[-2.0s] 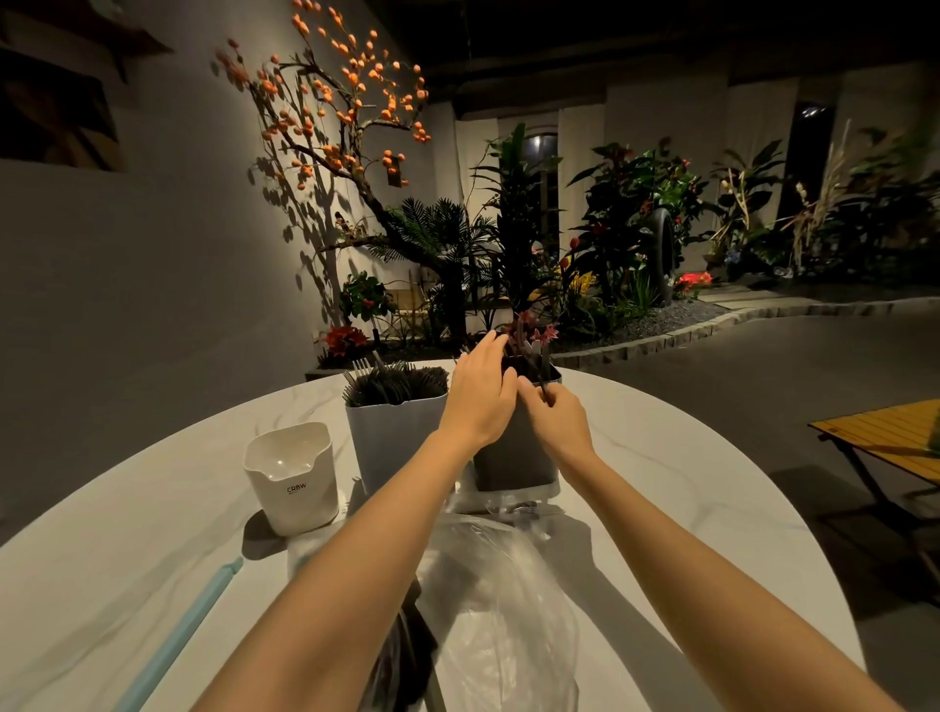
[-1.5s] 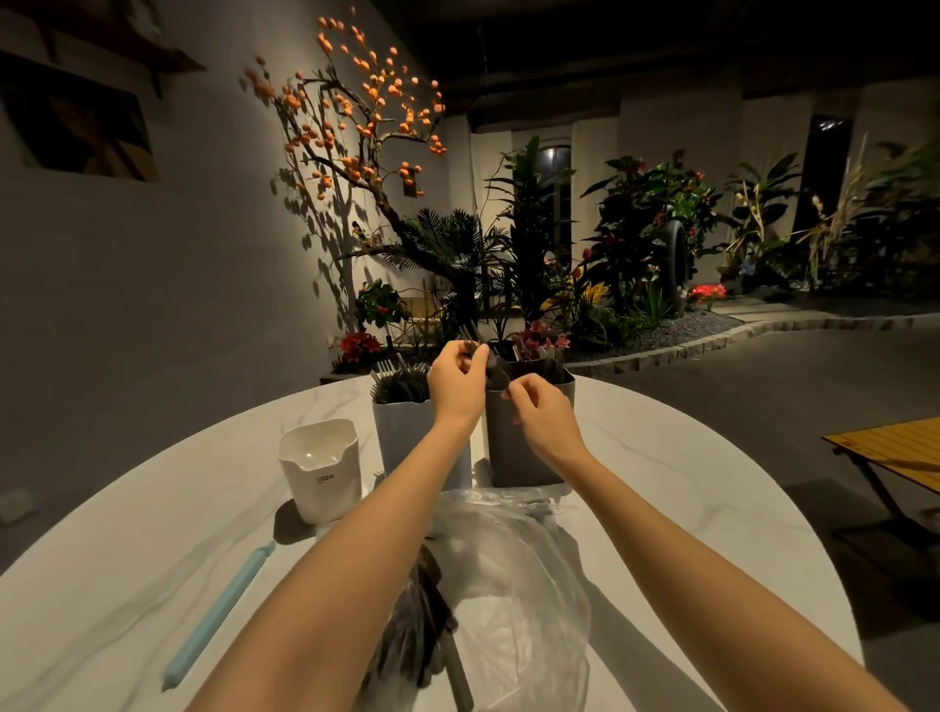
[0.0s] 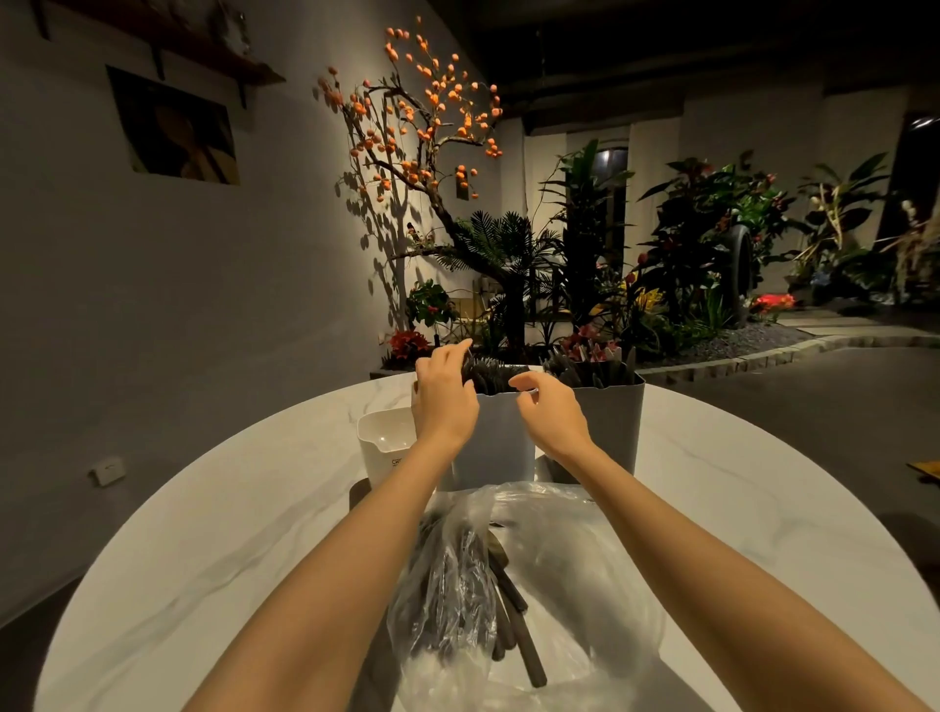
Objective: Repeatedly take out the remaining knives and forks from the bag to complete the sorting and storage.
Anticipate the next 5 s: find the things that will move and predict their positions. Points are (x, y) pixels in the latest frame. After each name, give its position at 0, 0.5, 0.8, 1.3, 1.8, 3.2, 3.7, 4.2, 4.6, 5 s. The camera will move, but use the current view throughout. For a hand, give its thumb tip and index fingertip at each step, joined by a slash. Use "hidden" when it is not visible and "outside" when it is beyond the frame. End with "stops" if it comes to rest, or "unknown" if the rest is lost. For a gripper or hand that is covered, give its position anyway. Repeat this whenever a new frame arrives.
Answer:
clear plastic bag: (526, 595) (526, 595) (526, 595) (526, 595) (526, 595) (525, 600) (527, 606) (527, 615) stops
bunch of dark plastic knives: (511, 609) (511, 609) (511, 609) (511, 609) (511, 609) (493, 600) (502, 608) (502, 597) (504, 592) (503, 584)
left hand: (464, 378)/(464, 337) (483, 396)/(483, 360) (506, 392)/(510, 388) (494, 448)/(499, 479) (471, 512)/(480, 542) (453, 558)/(455, 518) (457, 558)/(462, 522) (467, 554)/(465, 519) (474, 557)/(467, 524) (480, 561)/(466, 521)
right hand: (524, 391)/(512, 378) (532, 397)/(518, 390) (534, 399)/(521, 406) (514, 448)/(509, 479) (531, 539)/(527, 557) (481, 576)/(503, 574) (489, 589)/(500, 575) (489, 563)/(499, 567) (491, 569)/(499, 555) (485, 572)/(504, 566)

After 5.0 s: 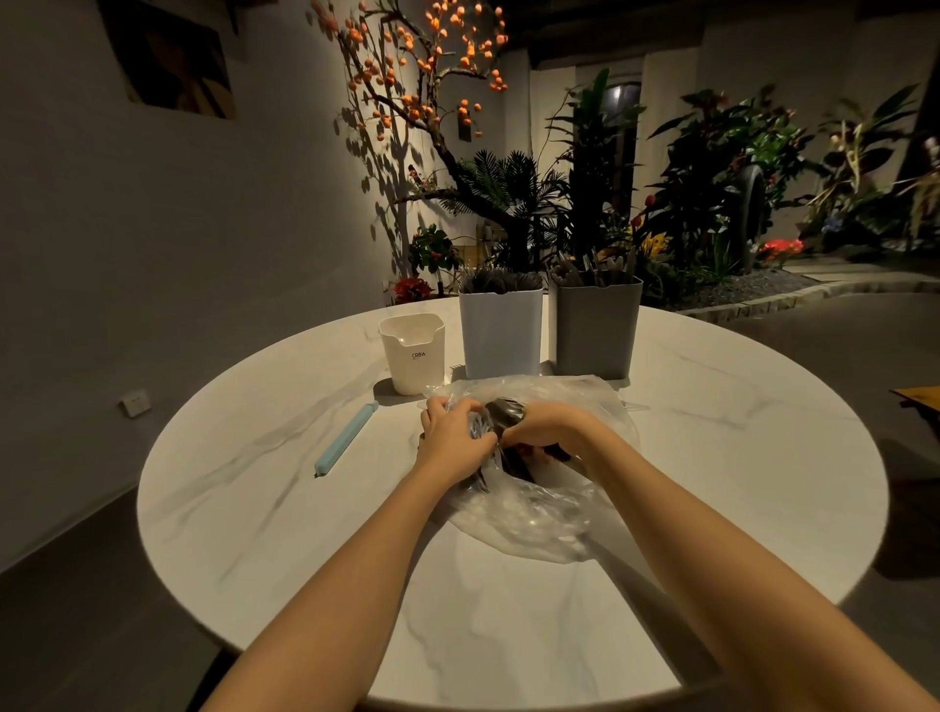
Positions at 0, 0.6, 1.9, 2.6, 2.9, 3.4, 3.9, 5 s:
bunch of dark plastic knives: (513, 440) (536, 434) (537, 421) (524, 406) (525, 402) (515, 402) (519, 399) (502, 423)
left hand: (492, 428)/(480, 400) (494, 437)/(474, 397) (458, 406)/(454, 374) (462, 359)/(444, 355) (490, 371)/(506, 375) (468, 373)/(490, 369) (460, 373)/(478, 363) (497, 379)/(516, 372)
right hand: (497, 437)/(512, 436) (497, 406)/(500, 424) (522, 418)/(506, 434) (524, 413)/(502, 413) (518, 408)/(505, 404) (523, 390)/(508, 404) (532, 384)/(522, 404) (509, 394)/(498, 407)

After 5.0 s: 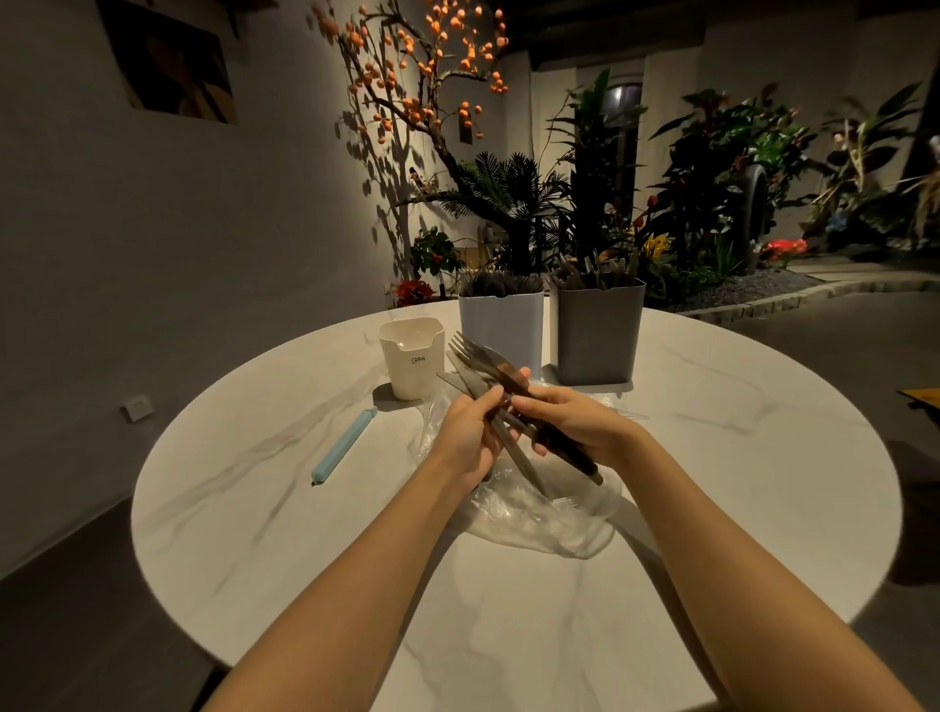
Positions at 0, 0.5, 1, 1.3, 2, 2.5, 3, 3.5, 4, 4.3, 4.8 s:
bunch of dark plastic knives: (502, 430) (499, 425) (493, 431) (490, 428) (497, 407) (508, 394) (527, 386) (532, 357) (555, 288) (542, 238) (539, 236)
dark plastic fork: (521, 399) (525, 402) (524, 394) (525, 394) (535, 384) (546, 375) (556, 374) (570, 337) (623, 282) (636, 262) (634, 254)
left hand: (497, 384)/(517, 377) (481, 386)/(495, 384) (477, 375)/(494, 390) (496, 371)/(510, 384) (476, 353)/(492, 356) (488, 333)/(514, 354) (535, 348)/(551, 368) (539, 325)/(549, 346) (553, 249)/(567, 279) (529, 212)/(561, 232) (525, 211)/(548, 226)
right hand: (510, 400)/(498, 413) (510, 400)/(508, 421) (510, 390)/(501, 425) (511, 389)/(498, 429) (534, 388)/(526, 420) (547, 383)/(540, 409) (553, 376)/(541, 403) (573, 342)/(546, 368) (618, 287)/(602, 298) (635, 270)/(616, 281) (631, 266)/(615, 281)

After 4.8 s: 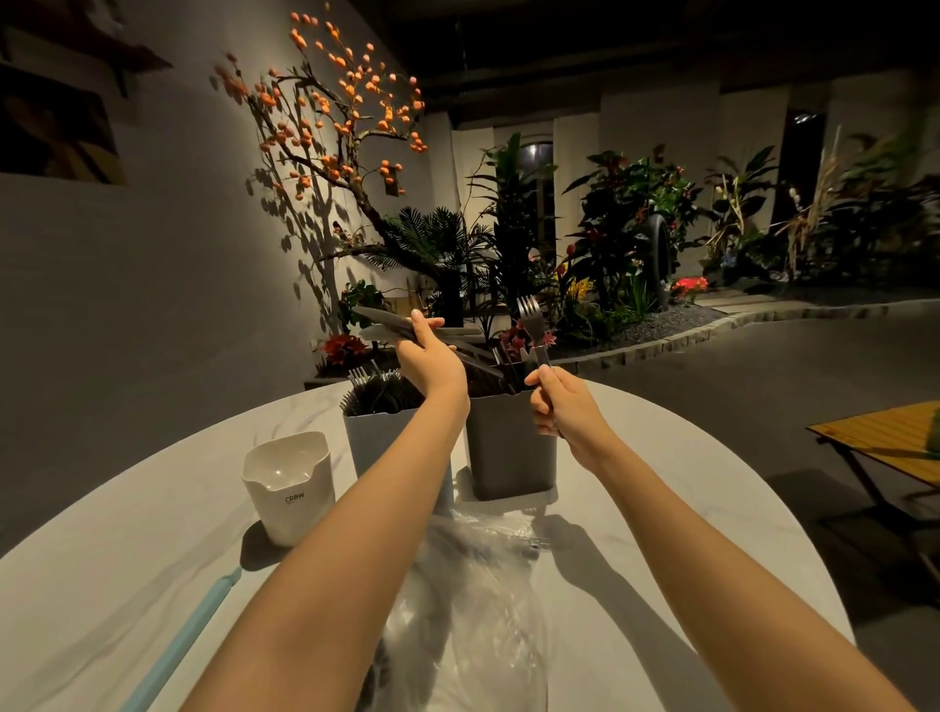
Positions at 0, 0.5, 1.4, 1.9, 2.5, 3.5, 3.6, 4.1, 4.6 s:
bunch of dark plastic knives: (432, 341) (475, 359) hidden hidden hidden hidden hidden hidden hidden
dark plastic fork: (540, 355) (539, 366) (482, 373) (375, 335) (418, 370) hidden hidden hidden hidden
small clear plastic utensils: hidden hidden hidden (475, 378) (461, 380) (393, 410) (372, 412) (305, 433) (274, 443)
left hand: (413, 313)/(441, 329) (484, 340)/(472, 347) (476, 355)/(473, 365) (367, 327)/(379, 327) (411, 381)/(414, 376) (379, 375)/(378, 394) (351, 379)/(351, 398) (287, 422)/(290, 427) (231, 428)/(269, 450)
right hand: (539, 368)/(523, 386) (538, 374)/(520, 393) (484, 386)/(481, 414) (479, 391)/(461, 400) (463, 390)/(444, 399) (411, 396)/(396, 420) (402, 401)/(386, 425) (313, 422)/(315, 416) (281, 434)/(296, 451)

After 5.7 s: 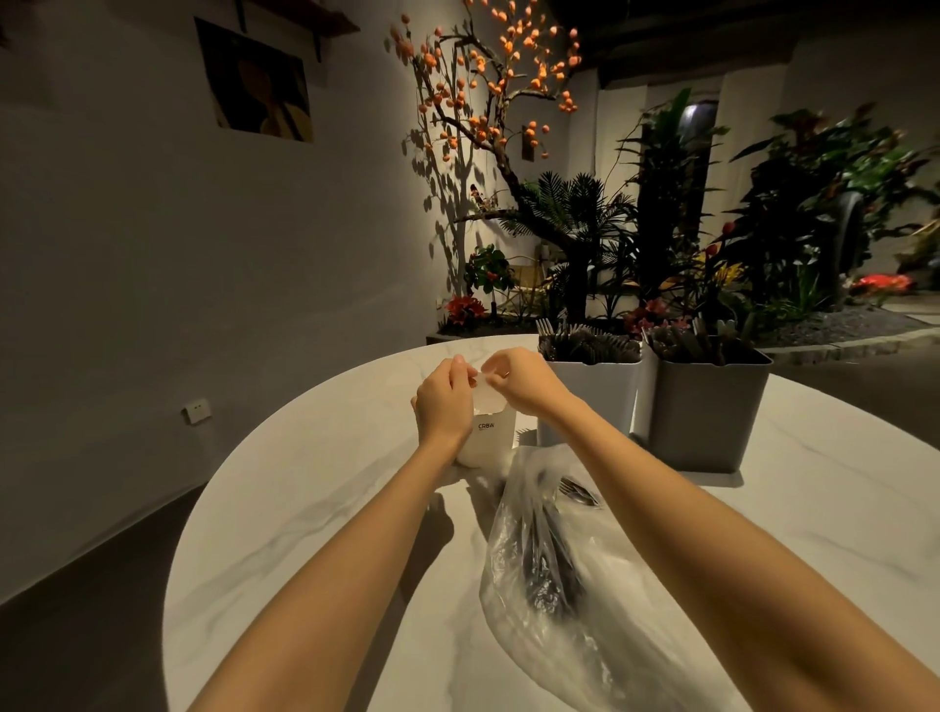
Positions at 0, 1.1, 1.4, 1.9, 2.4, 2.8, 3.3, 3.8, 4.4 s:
clear plastic bag: (587, 587) (611, 587) (604, 578) (613, 570) (622, 575) (629, 582) (639, 583) (662, 615) outside
bunch of dark forks and knives: (579, 493) (590, 489) (593, 488) (607, 487) (609, 497) (603, 501) (605, 495) (612, 463) (634, 455)
left hand: (451, 358)/(475, 377) (559, 453)/(574, 481) (562, 478)/(567, 478) (573, 478)/(562, 437) (588, 512)/(595, 482) (562, 518)/(572, 459) (531, 469)/(547, 450) (575, 483)/(577, 446) (593, 462)/(607, 467)
right hand: (487, 372)/(484, 371) (582, 474)/(578, 486) (613, 501)/(586, 487) (607, 513)/(599, 497) (611, 512)/(613, 499) (621, 523)/(622, 510) (622, 512)/(617, 503) (596, 478)/(589, 476) (603, 468)/(603, 493)

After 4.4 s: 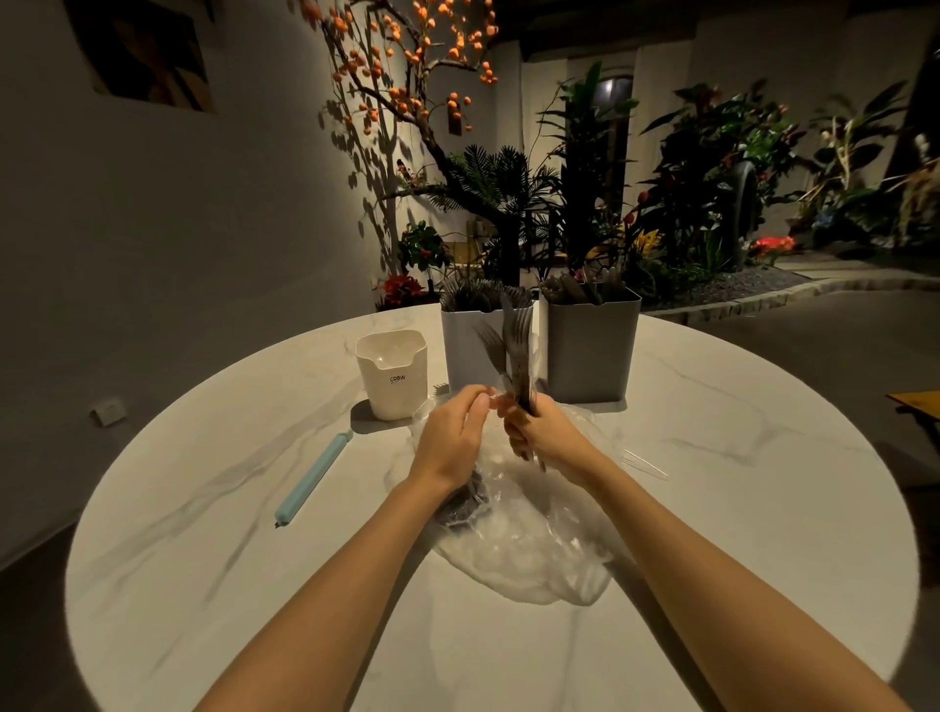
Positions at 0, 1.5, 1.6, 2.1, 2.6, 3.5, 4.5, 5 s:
bunch of dark forks and knives: (520, 385) (535, 384) (535, 384) (527, 386) (513, 378) (494, 384) (510, 392) (512, 400)
small clear plastic spoon: hidden (480, 379) (468, 381) (476, 365) (475, 373) (444, 377) (440, 382) (430, 389)
left hand: (483, 393)/(500, 399) (490, 374)/(496, 379) (478, 372)/(490, 378) (486, 365)/(491, 369) (495, 378)/(496, 380) (469, 359)/(468, 369) (487, 359)/(479, 367) (468, 365)/(466, 372)

